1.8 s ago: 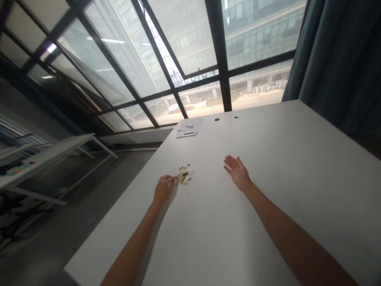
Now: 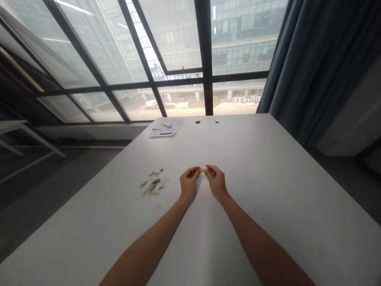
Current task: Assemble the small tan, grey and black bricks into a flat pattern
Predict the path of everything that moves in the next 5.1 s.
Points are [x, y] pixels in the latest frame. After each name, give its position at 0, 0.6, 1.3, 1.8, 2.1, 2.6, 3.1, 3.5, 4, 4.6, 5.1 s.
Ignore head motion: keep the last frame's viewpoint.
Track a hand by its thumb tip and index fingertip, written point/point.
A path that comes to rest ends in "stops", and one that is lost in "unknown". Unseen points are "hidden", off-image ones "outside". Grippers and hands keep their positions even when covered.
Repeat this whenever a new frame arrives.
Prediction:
flat tan rectangular brick: [203, 171] [207, 170] [209, 173] [209, 173] [209, 172] [209, 173] [208, 173] [208, 174] [208, 176] [212, 171] [211, 172]
left hand: [199, 170]/[198, 168] [203, 172]/[204, 169] [207, 175]/[207, 172] [206, 175]/[206, 171] [205, 175]/[206, 170] [205, 174]/[205, 172] [204, 173]/[204, 170] [204, 174]/[206, 169] [206, 175]/[208, 170] [207, 176]/[209, 174] [208, 176]/[210, 174]
right hand: [205, 172]/[205, 167] [209, 172]/[208, 169] [214, 175]/[212, 173] [214, 175]/[212, 172] [213, 175]/[212, 173] [212, 176]/[212, 174] [212, 177]/[209, 174] [210, 179]/[210, 174] [209, 183]/[208, 170] [211, 177]/[212, 166] [210, 177]/[212, 167]

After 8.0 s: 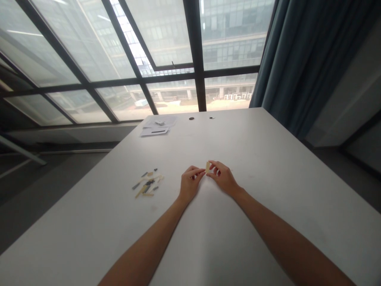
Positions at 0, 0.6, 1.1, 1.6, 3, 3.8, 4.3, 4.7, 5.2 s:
left hand: [204, 172]/[206, 170] [204, 172]/[206, 169] [204, 172]/[205, 169] [205, 173]/[207, 169] [200, 170]/[202, 164] [203, 171]/[203, 166] [204, 172]/[204, 165] [205, 174]/[204, 162] [206, 174]/[203, 162]
right hand: [207, 174]/[207, 162] [207, 174]/[208, 163] [208, 173]/[208, 163] [211, 169]/[210, 165] [208, 173]/[208, 172] stops

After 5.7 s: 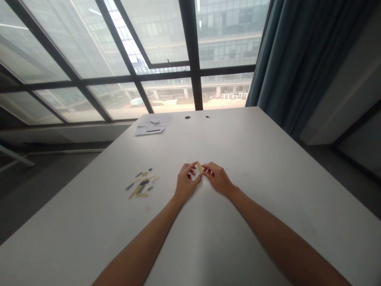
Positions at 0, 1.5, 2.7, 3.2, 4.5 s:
flat tan rectangular brick: [199, 168] [203, 170] [233, 160] stops
right hand: [204, 173]/[201, 168] [206, 178]/[203, 167] [235, 163]/[233, 157] [235, 162]/[234, 158] [234, 159]/[233, 157]

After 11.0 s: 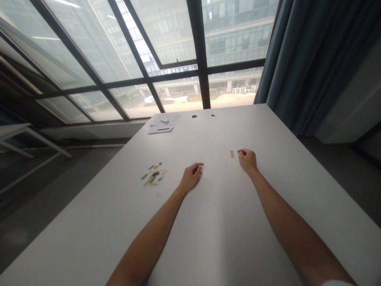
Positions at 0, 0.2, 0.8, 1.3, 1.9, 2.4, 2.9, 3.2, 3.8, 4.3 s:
left hand: [201, 168]/[203, 165] [201, 168]/[203, 166] [201, 169]/[204, 167] [201, 168]/[204, 168] [201, 169]/[205, 167] [201, 170]/[205, 170] [155, 172]/[156, 167] [143, 188]/[142, 186] [148, 187]/[146, 187] [148, 186]/[146, 186]
right hand: [240, 153]/[237, 153] [240, 153]/[237, 153] [239, 154]/[236, 153] [240, 154]/[236, 153] [223, 159]/[219, 157] [212, 174]/[209, 175] stops

